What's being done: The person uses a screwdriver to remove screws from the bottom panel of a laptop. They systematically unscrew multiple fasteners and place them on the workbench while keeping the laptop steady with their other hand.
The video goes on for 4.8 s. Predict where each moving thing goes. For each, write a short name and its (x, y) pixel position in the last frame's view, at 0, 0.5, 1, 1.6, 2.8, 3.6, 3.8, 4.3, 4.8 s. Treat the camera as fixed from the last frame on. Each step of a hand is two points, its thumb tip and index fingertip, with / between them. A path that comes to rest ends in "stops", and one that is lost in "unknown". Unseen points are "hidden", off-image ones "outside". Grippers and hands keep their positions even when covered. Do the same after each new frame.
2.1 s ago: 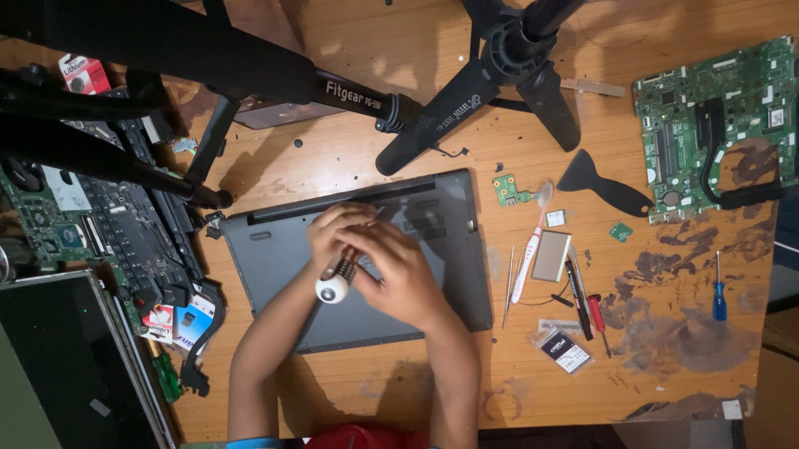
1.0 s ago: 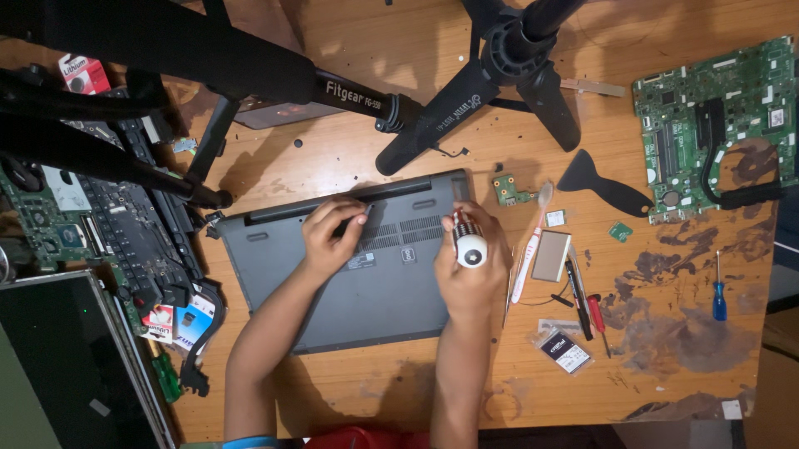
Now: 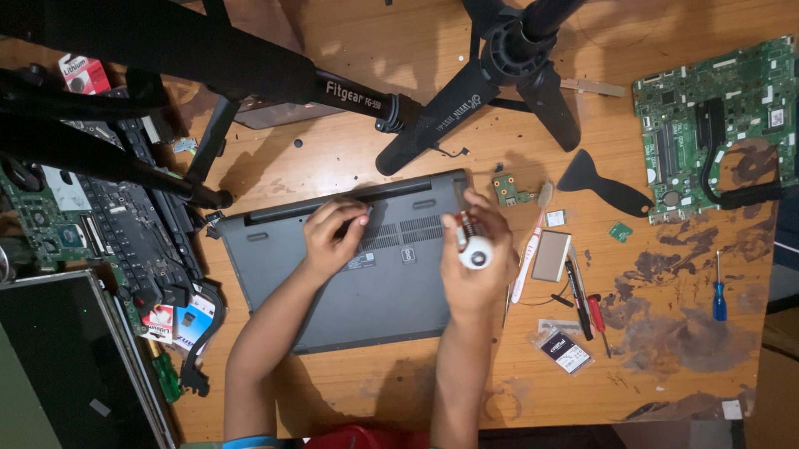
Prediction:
screwdriver with white cap and stars-and-stripes handle: (469, 238) (453, 237) (440, 234) (442, 235) (383, 235) (443, 295) (465, 309) (482, 307) (483, 313)
left hand: (365, 214)/(363, 209) (369, 229)/(367, 210) (415, 225)/(425, 186) (457, 204)/(459, 187) (440, 204)/(446, 191) (463, 252)/(466, 246) (459, 249)/(465, 239) (464, 256)/(471, 247) (467, 259)/(469, 251)
right hand: (448, 214)/(477, 209) (431, 213)/(469, 210) (434, 228)/(451, 206) (432, 221)/(454, 198) (415, 233)/(412, 202) (432, 280)/(453, 264) (449, 280)/(471, 270) (463, 286)/(487, 276) (457, 290)/(483, 279)

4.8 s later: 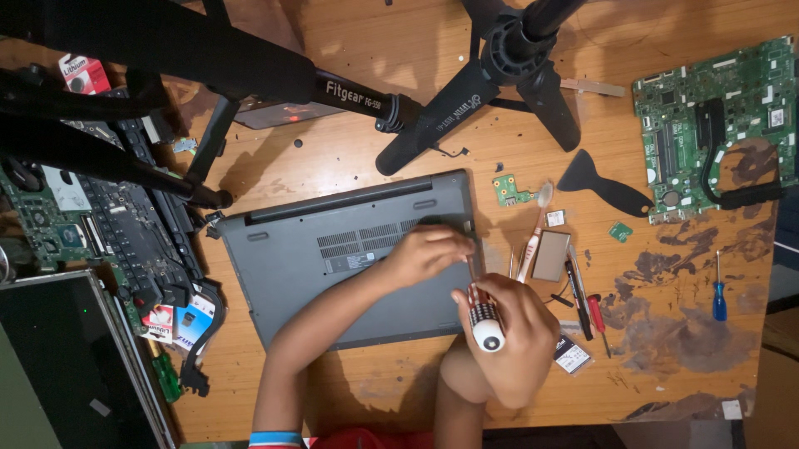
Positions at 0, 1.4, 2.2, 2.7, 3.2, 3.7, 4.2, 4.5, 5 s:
screwdriver with white cap and stars-and-stripes handle: (483, 316) (520, 295) (503, 311) (499, 298) (499, 298) (500, 300) (503, 297) (491, 295) (473, 303)
left hand: (467, 261)/(469, 252) (469, 259)/(479, 250) (463, 245)/(474, 234) (461, 246)/(480, 238) (455, 246)/(479, 238) (458, 246)/(479, 239) (458, 247)/(480, 240) (470, 259)/(479, 250) (470, 256)/(478, 250)
right hand: (457, 292)/(483, 281) (498, 269)/(520, 268) (478, 286)/(500, 280) (481, 279)/(501, 274) (477, 278)/(498, 273) (478, 280)/(499, 273) (480, 276)/(502, 274) (468, 276)/(494, 269) (451, 303)/(493, 284)

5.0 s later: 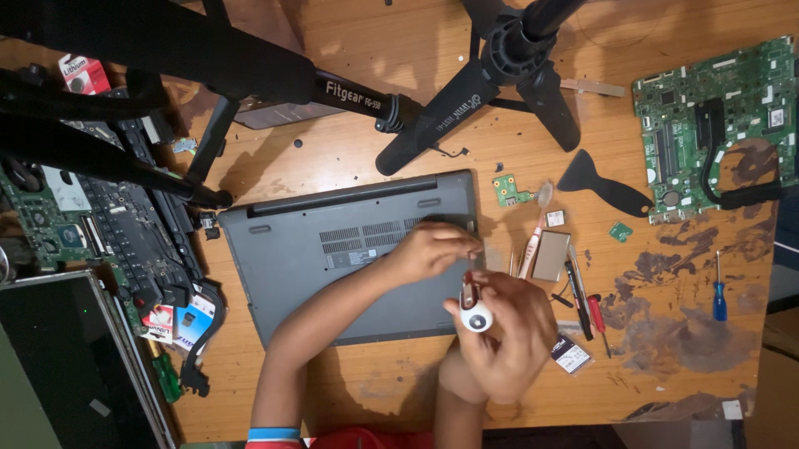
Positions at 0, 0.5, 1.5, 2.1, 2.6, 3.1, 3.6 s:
screwdriver with white cap and stars-and-stripes handle: (472, 303) (486, 304) (463, 306) (454, 325) (442, 337) (471, 230) (472, 242)
dark grey laptop: (360, 258) (360, 258) (367, 261) (350, 265) (349, 267) (345, 269) (342, 268)
left hand: (469, 255)/(478, 250) (472, 259)/(481, 249) (471, 259)/(483, 251) (385, 233)/(366, 194) (377, 228)/(352, 187) (333, 254)/(300, 212) (261, 322)/(229, 290)
right hand: (450, 303)/(492, 284) (453, 314)/(502, 304) (435, 333)/(474, 290) (429, 335)/(456, 301) (425, 356)/(454, 324) (456, 242)/(482, 231) (441, 285)/(474, 269)

